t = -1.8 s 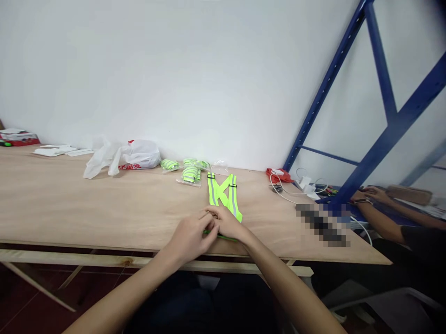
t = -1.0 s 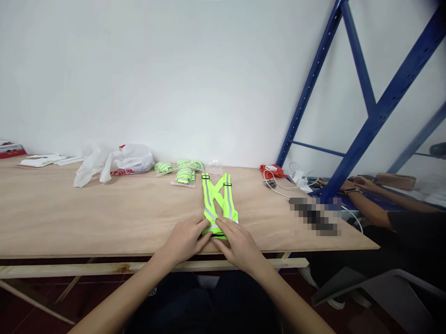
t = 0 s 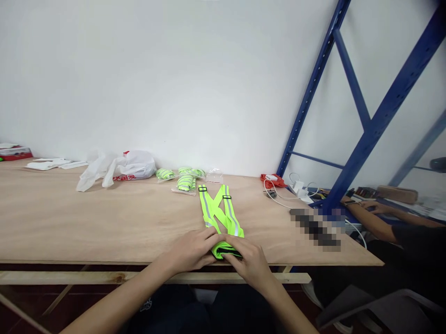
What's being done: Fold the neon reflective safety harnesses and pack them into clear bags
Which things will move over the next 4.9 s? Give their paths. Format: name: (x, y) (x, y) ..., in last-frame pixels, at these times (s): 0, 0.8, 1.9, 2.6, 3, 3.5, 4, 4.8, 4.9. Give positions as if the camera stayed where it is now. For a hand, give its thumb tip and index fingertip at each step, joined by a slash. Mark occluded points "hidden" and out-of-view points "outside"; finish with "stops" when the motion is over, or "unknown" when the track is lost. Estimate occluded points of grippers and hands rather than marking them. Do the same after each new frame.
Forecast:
left hand: (215, 253)/(225, 241) (215, 248)/(224, 241) (223, 252)/(230, 236) (221, 247)/(219, 244) (214, 254)/(217, 245) (220, 258)/(213, 251) (222, 260)/(210, 248) (212, 259)/(228, 244) (211, 260)/(228, 246)
right hand: (226, 251)/(219, 238) (232, 258)/(222, 235) (227, 245)/(226, 236) (244, 253)/(225, 233) (237, 253)/(223, 241) (233, 254)/(223, 242) (225, 251)/(224, 244) (223, 250)/(228, 249) (221, 252)/(230, 251)

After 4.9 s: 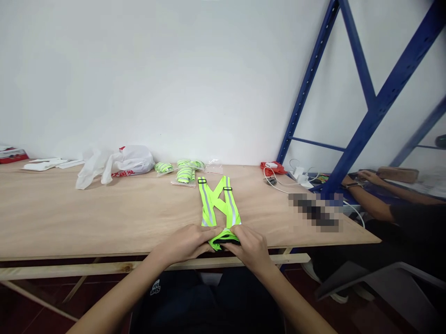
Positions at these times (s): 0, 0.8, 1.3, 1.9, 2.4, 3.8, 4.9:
left hand: (213, 247)/(229, 234) (215, 245)/(228, 229) (216, 241)/(225, 229) (212, 243)/(222, 233) (218, 221)/(218, 216) (213, 252)/(216, 228) (214, 232)/(216, 224)
right hand: (222, 239)/(232, 238) (222, 241)/(234, 239) (225, 250)/(228, 230) (239, 245)/(227, 231) (229, 219)/(224, 214) (233, 250)/(225, 234) (233, 230)/(230, 224)

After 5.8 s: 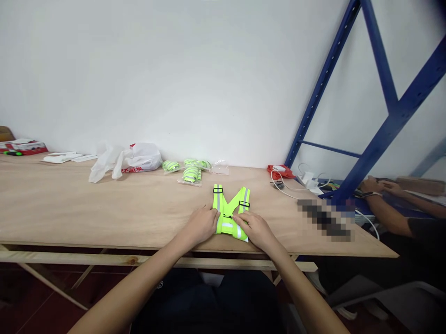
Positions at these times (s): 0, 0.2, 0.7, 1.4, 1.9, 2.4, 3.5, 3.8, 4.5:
neon reflective safety harness: (231, 215) (231, 216) (229, 221) (227, 229) (225, 219) (225, 217) (227, 228) (227, 230) (231, 220)
left hand: (218, 212)/(216, 219) (219, 214)/(219, 215) (223, 241)/(221, 228) (215, 250)/(217, 235) (219, 212)/(214, 223) (218, 209)/(214, 214) (216, 245)/(219, 224) (216, 249)/(221, 228) (223, 215)/(224, 215)
right hand: (234, 216)/(232, 221) (235, 217)/(233, 217) (238, 244)/(233, 226) (242, 251)/(233, 237) (234, 220)/(233, 225) (234, 218)/(231, 212) (231, 251)/(230, 226) (229, 253)/(231, 234) (233, 223)/(232, 221)

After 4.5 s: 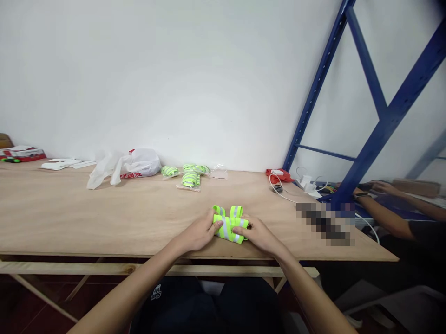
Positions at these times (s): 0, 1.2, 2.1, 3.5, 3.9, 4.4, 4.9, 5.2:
left hand: (222, 220)/(223, 220) (223, 209)/(218, 210) (230, 209)/(228, 216) (229, 212)/(228, 215) (230, 212)/(228, 216) (229, 210)/(228, 215) (227, 208)/(223, 209) (226, 204)/(221, 203)
right hand: (232, 228)/(232, 226) (233, 215)/(230, 217) (222, 237)/(227, 210) (236, 222)/(230, 215) (237, 218)/(231, 221) (223, 234)/(225, 224) (222, 233)/(225, 219) (225, 233)/(224, 219)

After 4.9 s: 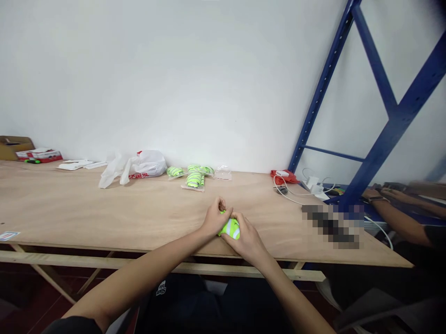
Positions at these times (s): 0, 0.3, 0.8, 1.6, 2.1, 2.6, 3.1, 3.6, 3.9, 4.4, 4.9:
neon reflective safety harness: (231, 226) (230, 228) (250, 226) (251, 227) (252, 227) (264, 227) (269, 227) (278, 221) (273, 223) (271, 227) (270, 229)
clear zip bag: (223, 173) (223, 173) (223, 173) (223, 173) (232, 186) (235, 192) (247, 197) (251, 213) (250, 216) stops
left hand: (230, 208)/(226, 209) (229, 204)/(224, 203) (225, 190)/(225, 185) (224, 185)/(222, 184) (235, 197)/(238, 191) (222, 186)/(224, 180) (234, 192)/(233, 190) (244, 223)/(239, 222) (244, 228)/(236, 228) (232, 208)/(230, 205) (231, 207)/(230, 208)
right hand: (225, 233)/(228, 219) (227, 232)/(227, 218) (248, 232)/(242, 216) (249, 232)/(245, 216) (250, 232)/(246, 215) (263, 229)/(260, 214) (265, 224)/(264, 212) (283, 212)/(276, 200) (273, 215)/(268, 204) (270, 219)/(264, 207) (268, 221)/(262, 212)

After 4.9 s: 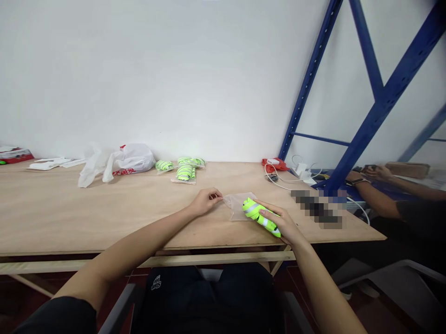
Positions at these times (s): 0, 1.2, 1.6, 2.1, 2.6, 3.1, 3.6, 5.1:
neon reflective safety harness: (261, 217) (259, 219) (259, 218) (259, 218) (263, 216) (267, 213) (263, 216) (242, 220)
clear zip bag: (240, 207) (238, 209) (239, 209) (236, 211) (237, 211) (221, 218) (220, 215) (220, 212)
left hand: (222, 198)/(222, 199) (229, 225)/(234, 213) (235, 225)/(236, 222) (247, 237)/(239, 235) (235, 235)/(237, 234) (223, 248)/(242, 212) (227, 245)/(246, 205) (237, 236)/(250, 207)
right hand: (259, 210)/(253, 201) (256, 213)/(250, 203) (256, 213)/(251, 202) (255, 212)/(251, 202) (262, 209)/(256, 199) (269, 204)/(263, 194) (263, 208)/(258, 198) (238, 220)/(243, 211)

